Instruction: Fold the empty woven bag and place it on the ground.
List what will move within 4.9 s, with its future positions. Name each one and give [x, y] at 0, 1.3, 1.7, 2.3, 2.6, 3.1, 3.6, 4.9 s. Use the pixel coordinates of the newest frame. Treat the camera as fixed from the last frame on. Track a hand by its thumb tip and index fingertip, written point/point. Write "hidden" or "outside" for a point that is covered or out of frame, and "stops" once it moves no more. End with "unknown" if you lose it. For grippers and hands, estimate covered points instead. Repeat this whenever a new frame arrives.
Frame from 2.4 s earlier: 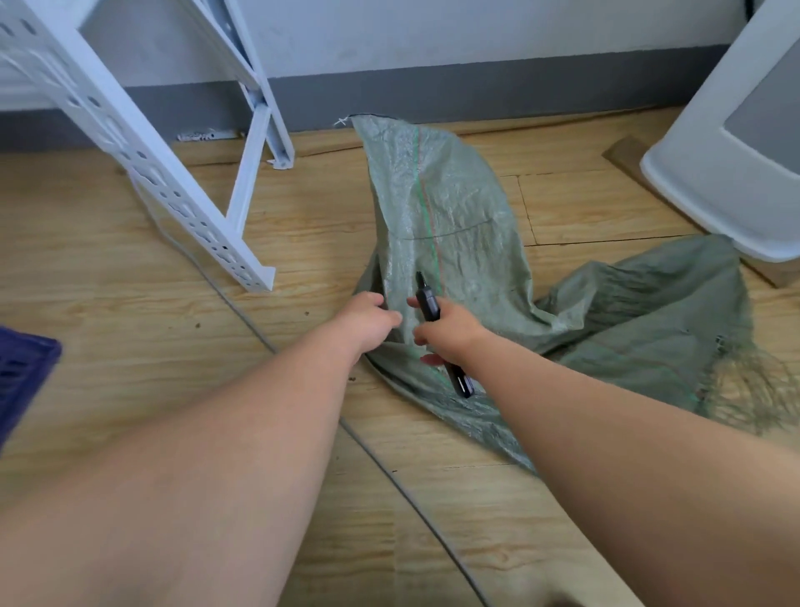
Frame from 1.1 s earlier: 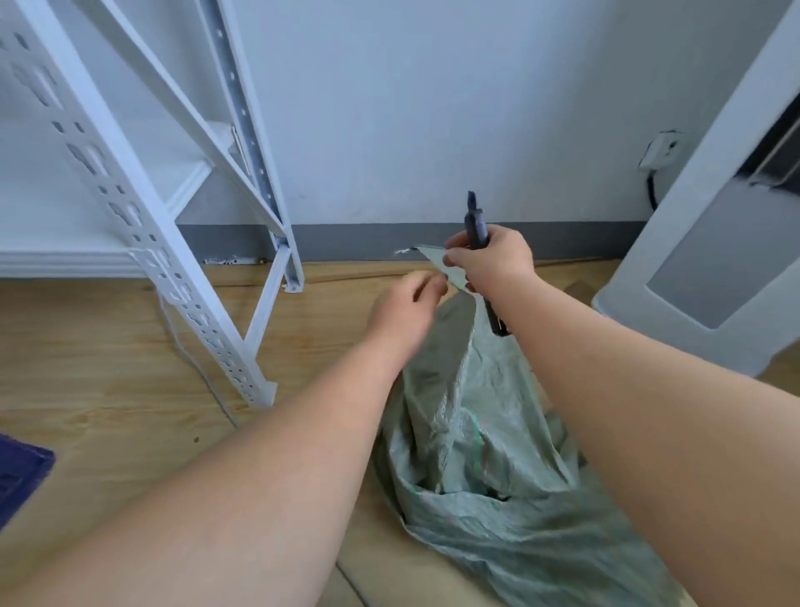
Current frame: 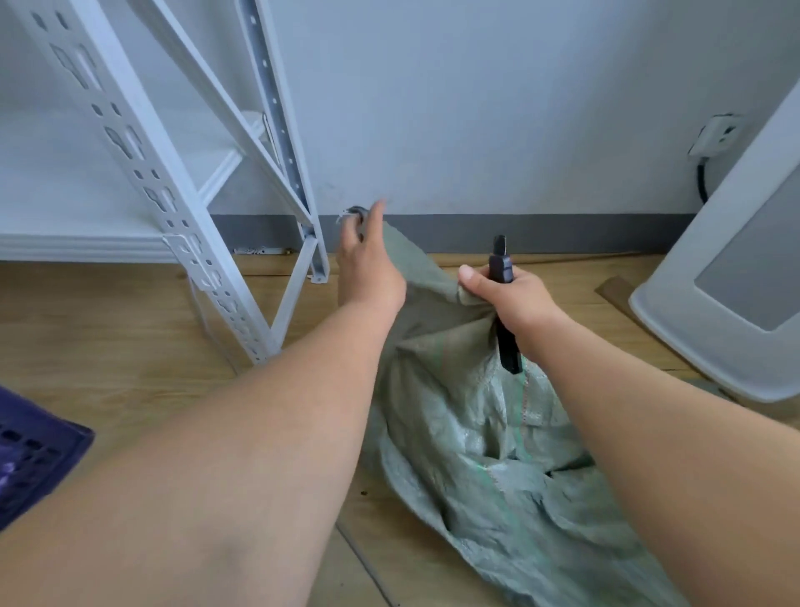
green woven bag: [488, 451] [477, 329] [489, 380] [465, 386] [427, 401] [402, 425] [404, 361] hidden
black utility knife: [505, 307] [582, 87] [644, 181] [556, 188] [462, 228] [438, 231] [450, 176] hidden
left hand: [376, 273]/[380, 202] [459, 56]/[474, 15] [456, 176]/[414, 167] [373, 104]/[397, 107] [356, 193]/[387, 189] [364, 222]/[376, 207] [359, 163]/[376, 122] unknown
right hand: [456, 274]/[467, 283] [549, 91]/[511, 90] [589, 158]/[591, 152] [472, 147]/[478, 155] [421, 261]/[434, 247] [426, 250]/[423, 254] [416, 186]/[439, 197] unknown

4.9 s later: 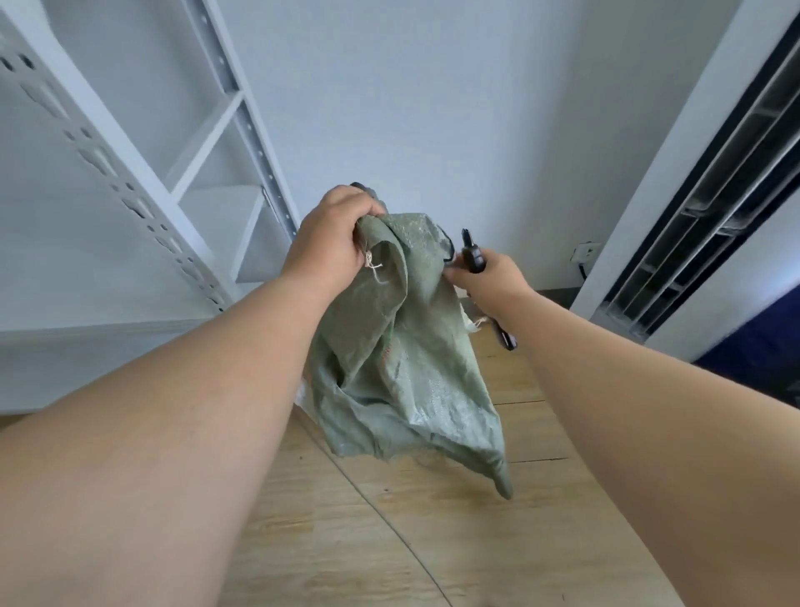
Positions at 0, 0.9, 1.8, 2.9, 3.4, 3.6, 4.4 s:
green woven bag: [406, 357] [401, 372] [412, 309] [403, 369] [408, 390] [412, 404] [389, 331]
black utility knife: [485, 288] [497, 271] [520, 167] [524, 260] [504, 267] [490, 286] [484, 289]
left hand: [368, 237]/[383, 217] [341, 192]/[345, 182] [281, 222]/[307, 221] [390, 210]/[377, 198] [406, 229]/[401, 221] [414, 261]/[436, 206] [391, 172]/[387, 162]
right hand: [449, 271]/[454, 269] [449, 291]/[468, 266] [505, 176]/[508, 190] [465, 236]/[472, 235] [458, 231]/[461, 236] [454, 251]/[455, 251] [449, 287]/[460, 288]

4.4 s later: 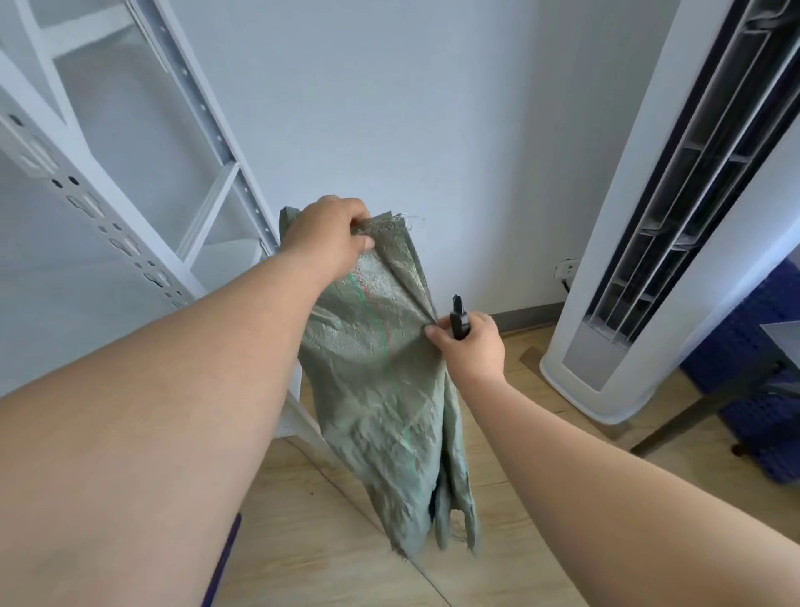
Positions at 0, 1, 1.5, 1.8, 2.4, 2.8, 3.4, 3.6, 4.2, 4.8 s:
green woven bag: [381, 369] [423, 359] [439, 379] [420, 402] [408, 402] [407, 386] [420, 454] [402, 462] [369, 398] [373, 363]
black utility knife: [460, 325] [459, 295] [416, 302] [407, 329] [417, 321] [436, 291] [406, 336] [418, 324] [517, 436] [504, 384]
left hand: [371, 237]/[367, 230] [438, 370]/[403, 347] [393, 355]/[397, 350] [377, 366]/[377, 356] [336, 428]/[345, 416] [347, 393]/[349, 375] [381, 366]/[392, 345] [375, 372]/[384, 356] [301, 303]/[309, 285] [275, 298]/[283, 286]
right hand: [430, 326]/[440, 326] [423, 278]/[426, 283] [418, 307]/[392, 295] [405, 341]/[402, 342] [421, 333]/[406, 332] [436, 299]/[425, 293] [409, 354]/[379, 335] [409, 339]/[399, 331] [480, 382]/[496, 407] [480, 323]/[487, 349]

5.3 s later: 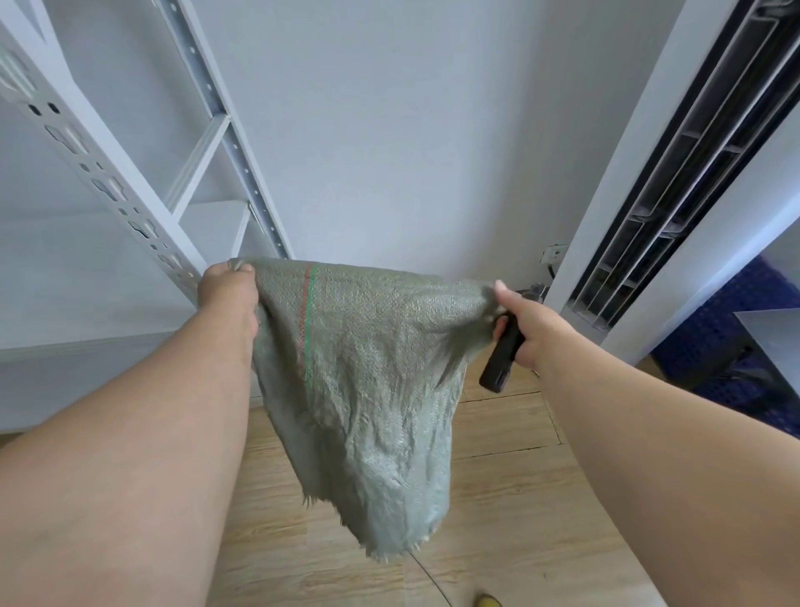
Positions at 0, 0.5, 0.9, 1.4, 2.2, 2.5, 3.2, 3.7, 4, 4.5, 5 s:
green woven bag: [369, 382] [403, 414] [399, 418] [368, 428] [383, 403] [353, 413] [348, 382] [332, 420] [327, 428] [338, 437] [339, 422]
black utility knife: [506, 347] [545, 323] [541, 321] [425, 335] [412, 293] [390, 385] [378, 365] [375, 413] [379, 427] [377, 434] [402, 428]
left hand: [248, 266]/[250, 262] [264, 301]/[266, 299] [274, 306]/[263, 306] [371, 301]/[367, 297] [344, 354]/[341, 357] [331, 342]/[324, 331] [358, 401]/[337, 362] [329, 358]/[320, 354] [349, 378]/[327, 366] [318, 391]/[333, 361] [280, 375]/[318, 345]
right hand: [489, 286]/[501, 302] [515, 281]/[522, 277] [521, 300]/[517, 288] [384, 320]/[386, 303] [372, 275]/[388, 262] [335, 362]/[361, 352] [334, 331]/[355, 341] [315, 410]/[330, 390] [338, 386]/[343, 400] [339, 428]/[349, 401] [371, 413]/[378, 396]

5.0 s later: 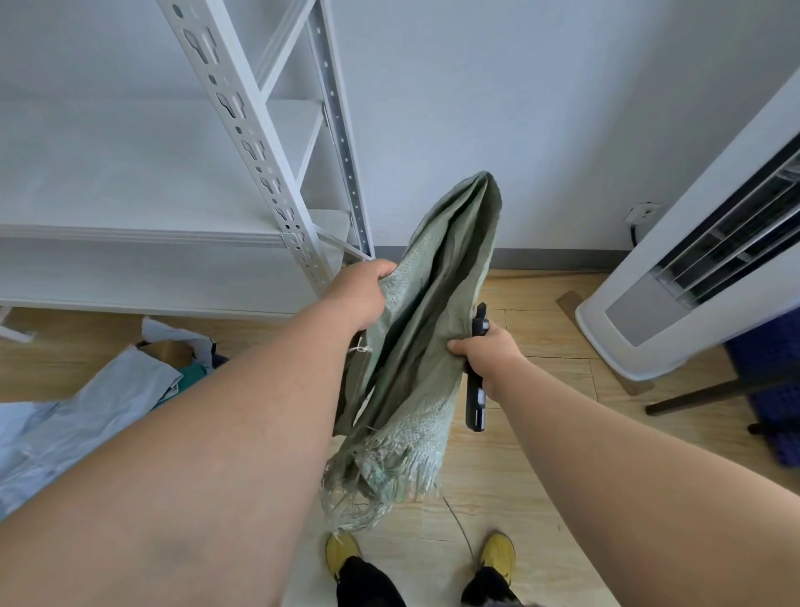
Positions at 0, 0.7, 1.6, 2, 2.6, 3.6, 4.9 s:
green woven bag: [412, 350] [418, 304] [420, 304] [439, 297] [506, 311] [440, 363] [453, 418]
black utility knife: [476, 368] [461, 366] [468, 258] [488, 305] [593, 229] [533, 369] [459, 460]
left hand: [361, 291]/[401, 267] [367, 262]/[419, 240] [411, 217]/[451, 226] [412, 170]/[435, 138] [463, 351]/[446, 342] [410, 334]/[418, 323] [412, 457]/[408, 452]
right hand: [446, 347]/[454, 331] [431, 322]/[447, 317] [439, 257]/[444, 248] [457, 256]/[461, 268] [583, 178]/[590, 189] [539, 349]/[542, 348] [460, 467]/[454, 451]

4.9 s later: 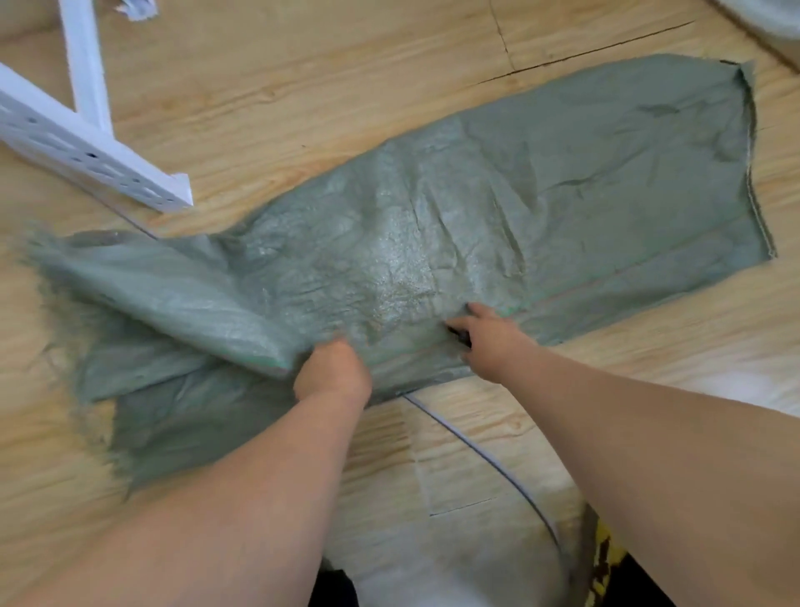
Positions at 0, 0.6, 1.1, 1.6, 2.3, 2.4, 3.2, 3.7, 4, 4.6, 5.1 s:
green woven bag: [425, 250] [569, 211] [564, 195] [565, 233] [552, 154] [616, 157] [694, 222] [682, 237] [575, 199] [547, 193] [546, 159]
black utility knife: [461, 335] [553, 316] [485, 287] [536, 317] [446, 278] [474, 365] [652, 280] [574, 242] [490, 264] [545, 386] [578, 294]
left hand: [354, 370]/[345, 358] [342, 272]/[334, 263] [421, 211]/[396, 206] [377, 234]/[350, 275] [496, 70]/[499, 20] [555, 140]/[609, 92] [556, 247]/[513, 235] [502, 269]/[496, 269] [455, 343]/[448, 359] [435, 198]/[415, 202] [481, 252]/[445, 206]
right hand: [468, 350]/[445, 319] [545, 331]/[552, 300] [488, 294]/[477, 282] [542, 335]/[540, 311] [440, 293]/[437, 250] [436, 297]/[439, 258] [639, 286]/[663, 252] [579, 257]/[583, 201] [501, 275]/[464, 244] [529, 333]/[548, 354] [572, 295]/[588, 268]

